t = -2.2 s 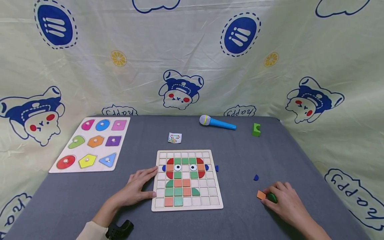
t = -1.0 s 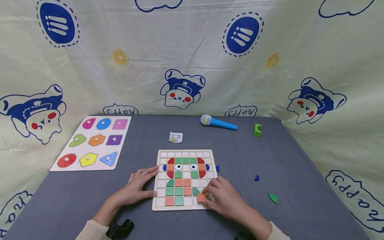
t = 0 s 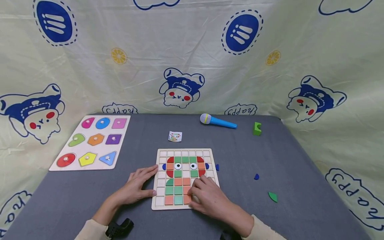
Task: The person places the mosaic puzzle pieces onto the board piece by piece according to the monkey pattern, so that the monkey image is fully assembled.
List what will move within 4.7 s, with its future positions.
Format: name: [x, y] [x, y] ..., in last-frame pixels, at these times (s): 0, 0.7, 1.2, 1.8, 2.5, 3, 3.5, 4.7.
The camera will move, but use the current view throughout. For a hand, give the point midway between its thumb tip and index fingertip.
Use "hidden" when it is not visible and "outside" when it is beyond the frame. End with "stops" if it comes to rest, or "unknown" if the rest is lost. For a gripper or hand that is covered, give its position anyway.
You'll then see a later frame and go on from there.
green quarter-circle tile: [273, 197] [273, 197] [273, 197] [273, 196] [273, 196] [273, 195] [250, 190] [163, 199]
right hand: [196, 198] [195, 199] [208, 194] [255, 191] [278, 197] [278, 198] [257, 192] [173, 199]

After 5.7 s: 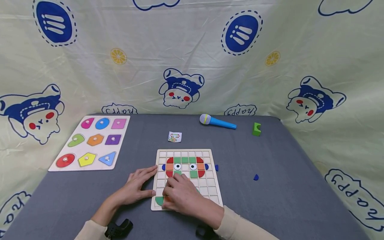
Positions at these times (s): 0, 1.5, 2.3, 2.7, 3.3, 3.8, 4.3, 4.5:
blue semicircle tile: [256, 177] [257, 177] [250, 177] [215, 179] [169, 186] [161, 189] stops
right hand: [171, 199] [261, 177] [254, 177] [220, 179] [176, 187] [168, 189] stops

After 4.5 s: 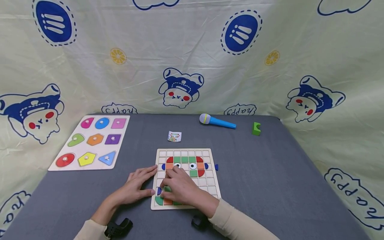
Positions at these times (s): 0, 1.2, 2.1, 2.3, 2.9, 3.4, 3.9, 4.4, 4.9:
blue semicircle tile: [217, 167] hidden [217, 167] [217, 166] [228, 175] [229, 176] [227, 174] [225, 172] [224, 174]
right hand: [168, 190] [202, 175] [223, 166] [222, 166] [234, 174] [237, 183] [237, 180] [231, 172] [229, 173]

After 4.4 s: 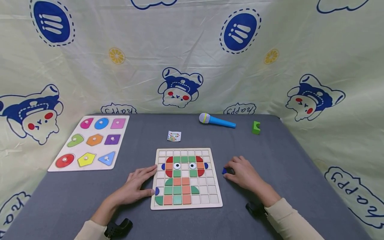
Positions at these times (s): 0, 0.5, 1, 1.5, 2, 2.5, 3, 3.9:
blue semicircle tile: [224, 171] [224, 173] [222, 173] [187, 178] [165, 180] [161, 180] [160, 182] [158, 182]
right hand: [231, 171] [228, 173] [226, 174] [193, 179] [171, 181] [167, 180] [169, 182] [168, 185]

